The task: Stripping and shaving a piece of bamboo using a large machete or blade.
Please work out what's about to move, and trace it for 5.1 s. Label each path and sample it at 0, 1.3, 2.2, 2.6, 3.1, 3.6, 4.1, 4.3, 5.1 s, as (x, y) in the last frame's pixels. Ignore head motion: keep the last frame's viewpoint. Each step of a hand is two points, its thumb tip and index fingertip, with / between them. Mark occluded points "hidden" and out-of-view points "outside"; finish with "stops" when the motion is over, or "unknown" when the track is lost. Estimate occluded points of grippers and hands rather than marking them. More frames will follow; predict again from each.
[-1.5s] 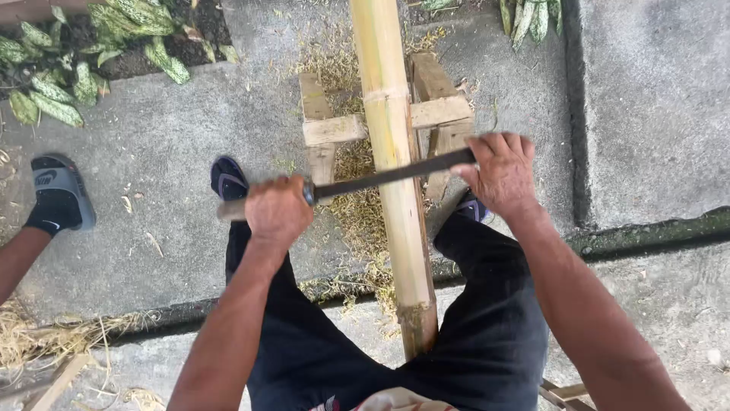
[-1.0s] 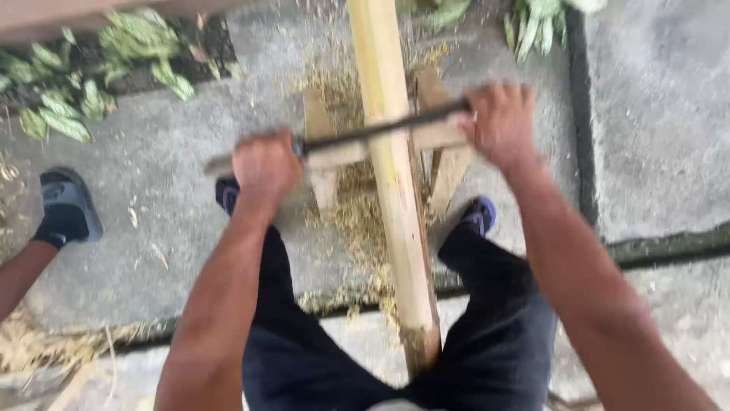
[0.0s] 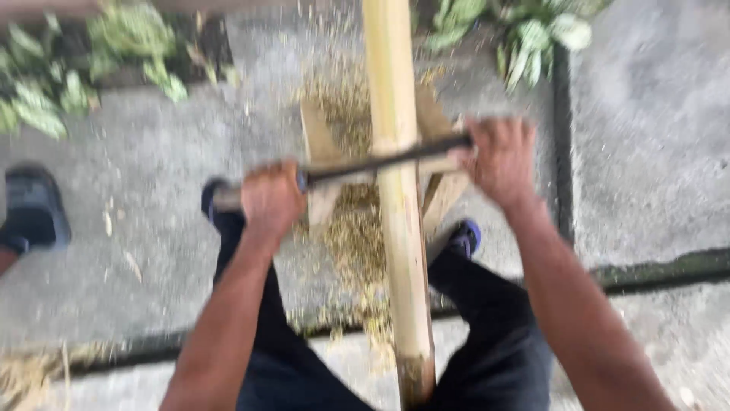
machete with wooden handle: (356, 168) (347, 131) (349, 237) (344, 162) (305, 174) (290, 264) (285, 281) (310, 274) (287, 253)
bamboo pole: (397, 169) (397, 169) (397, 169) (397, 169) (397, 169) (408, 158) (399, 156) (410, 169) (377, 128)
left hand: (293, 167)/(290, 169) (283, 154)/(278, 163) (273, 239)/(276, 237) (267, 162)/(268, 165) (301, 210)/(284, 201) (339, 308)/(335, 305) (334, 309)/(333, 309) (354, 308)/(353, 311) (353, 310)/(353, 304)
right hand: (450, 148)/(470, 110) (431, 93)/(450, 46) (441, 232)/(462, 194) (444, 154)/(462, 116) (422, 97)/(455, 46) (386, 292)/(380, 262) (407, 272)/(427, 240) (409, 291)/(414, 258) (370, 278)/(407, 256)

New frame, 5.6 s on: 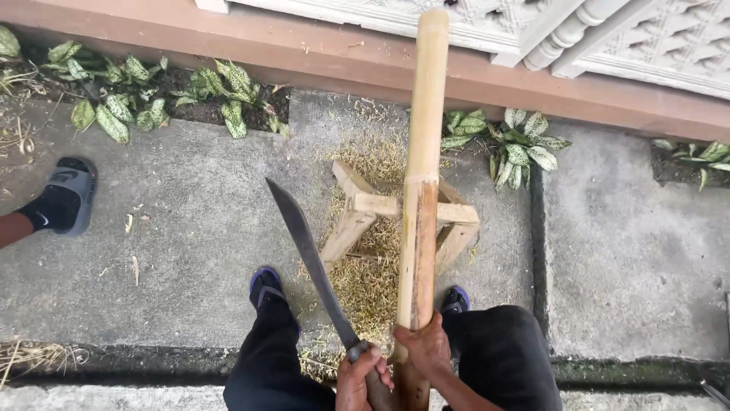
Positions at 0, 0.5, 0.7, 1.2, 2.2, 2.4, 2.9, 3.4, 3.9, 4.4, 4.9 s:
machete with wooden handle: (327, 299) (320, 329) (342, 329) (358, 321) (394, 264) (395, 227) (392, 181) (392, 186) (392, 233) (379, 334) (396, 246)
bamboo pole: (421, 200) (434, 196) (433, 196) (419, 212) (434, 185) stops
left hand: (376, 354)/(377, 356) (332, 334)/(361, 343) (352, 335)/(377, 349) (373, 353)/(372, 356) (386, 275)/(364, 288) (384, 237)/(366, 250) (390, 183)/(365, 190) (394, 189)/(366, 196) (390, 238)/(361, 244) (383, 336)/(355, 337) (392, 251)/(362, 260)
right hand: (395, 331)/(439, 315) (404, 311)/(434, 301) (404, 322)/(430, 303) (401, 347)/(432, 319) (462, 235)/(461, 202) (463, 211)/(468, 201) (456, 185)/(468, 177) (453, 192)/(468, 182) (451, 233)/(468, 223) (451, 334)/(466, 318) (457, 248)/(469, 239)

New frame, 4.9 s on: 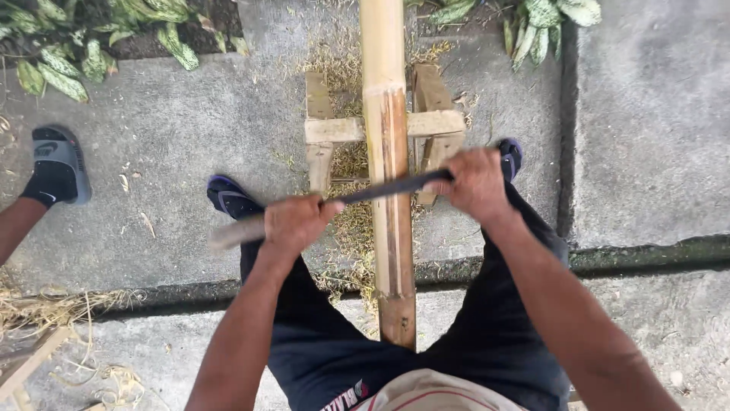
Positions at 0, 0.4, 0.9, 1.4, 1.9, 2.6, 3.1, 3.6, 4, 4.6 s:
machete with wooden handle: (351, 198) (341, 101) (342, 182) (350, 277) (349, 177) (339, 100) (345, 211) (348, 253) (339, 104) (341, 160)
left hand: (343, 206)/(317, 218) (334, 110)/(309, 120) (336, 187)/(310, 194) (348, 284)/(322, 286) (340, 183)/(314, 200) (336, 102)/(312, 113) (343, 214)/(317, 222) (346, 256)/(322, 265) (333, 117)/(309, 131) (336, 164)/(309, 174)
right hand: (425, 190)/(445, 175) (422, 94)/(446, 77) (418, 176)/(445, 154) (426, 277)/(447, 258) (425, 170)/(441, 148) (423, 97)/(446, 82) (420, 207)/(446, 188) (422, 250)/(443, 231) (412, 96)/(441, 80) (414, 153)/(444, 132)

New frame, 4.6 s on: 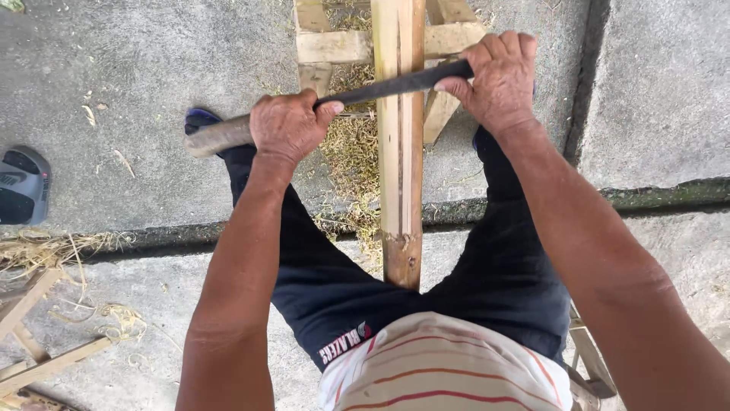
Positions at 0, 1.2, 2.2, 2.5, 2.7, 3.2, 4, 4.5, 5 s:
machete with wooden handle: (348, 98) (339, 32) (352, 219) (349, 55) (342, 9) (342, 161) (349, 46) (347, 160) (341, 88)
left hand: (342, 104)/(309, 115) (330, 46)/(302, 68) (346, 221)/(319, 224) (338, 67)/(318, 77) (327, 27)/(304, 42) (335, 165)/(308, 180) (338, 63)/(313, 78) (333, 156)/(305, 171) (326, 101)/(299, 127)
right hand: (437, 90)/(472, 63) (431, 16)/outside (431, 212)/(453, 190) (440, 36)/(475, 14) outside (419, 146)/(449, 122) (442, 27)/(476, 15) (427, 143)/(452, 119) (422, 64)/(451, 39)

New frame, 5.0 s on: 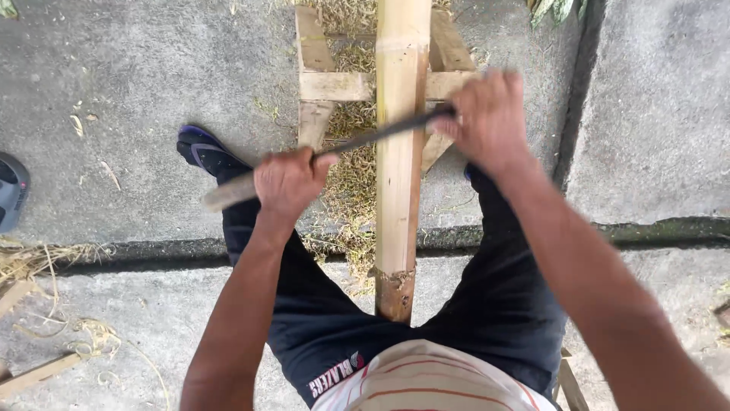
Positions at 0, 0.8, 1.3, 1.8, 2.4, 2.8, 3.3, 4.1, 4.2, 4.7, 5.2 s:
machete with wooden handle: (351, 144) (342, 128) (353, 205) (348, 215) (351, 245) (348, 251) (346, 239) (352, 236) (356, 253) (350, 239) (353, 256)
left hand: (336, 156)/(308, 175) (332, 144)/(305, 154) (343, 211)/(314, 220) (348, 223)/(317, 229) (346, 250)/(317, 258) (346, 252)/(318, 259) (348, 253)/(320, 254) (345, 245)/(316, 247) (344, 252)/(318, 251) (340, 247)/(314, 247) (340, 253)/(317, 254)
right hand: (429, 128)/(457, 107) (423, 106)/(450, 81) (429, 193)/(457, 172) (429, 210)/(453, 190) (430, 232)/(452, 212) (428, 239)/(452, 220) (431, 257)/(451, 239) (434, 247)/(449, 231) (430, 253)/(450, 239) (424, 254)/(443, 238) (426, 251)/(442, 230)

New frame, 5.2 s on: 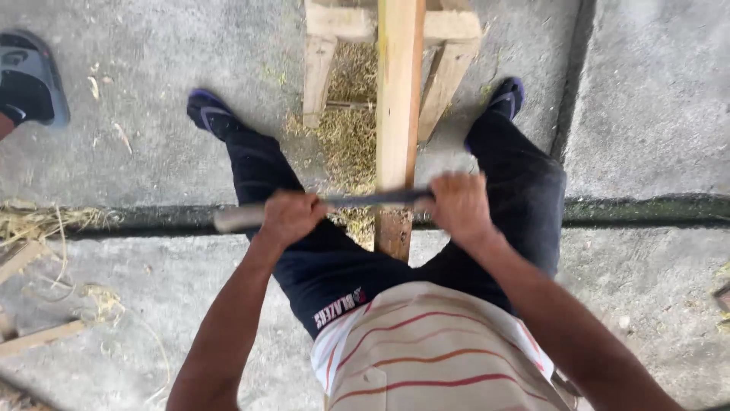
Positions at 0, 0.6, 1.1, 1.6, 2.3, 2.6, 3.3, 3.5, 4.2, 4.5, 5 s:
machete with wooden handle: (344, 201) (262, 209) (248, 202) (247, 200) (294, 184) (332, 106) (337, 44) (335, 10) (331, 7) (332, 9) outside
left hand: (332, 199)/(310, 203) (275, 237)/(271, 257) (258, 236)/(260, 255) (255, 228)/(260, 245) (296, 206)/(300, 211) (310, 125)/(310, 109) (293, 43)/(281, 39) (279, 6)/(269, 13) outside outside/(266, 6) (279, 2)/(271, 4)
right hand: (416, 195)/(431, 175) (355, 105)/(376, 56) outside outside (369, 74)/(382, 5) (427, 48)/(418, 26) (436, 53)/(451, 14) (436, 16)/outside outside outside outside

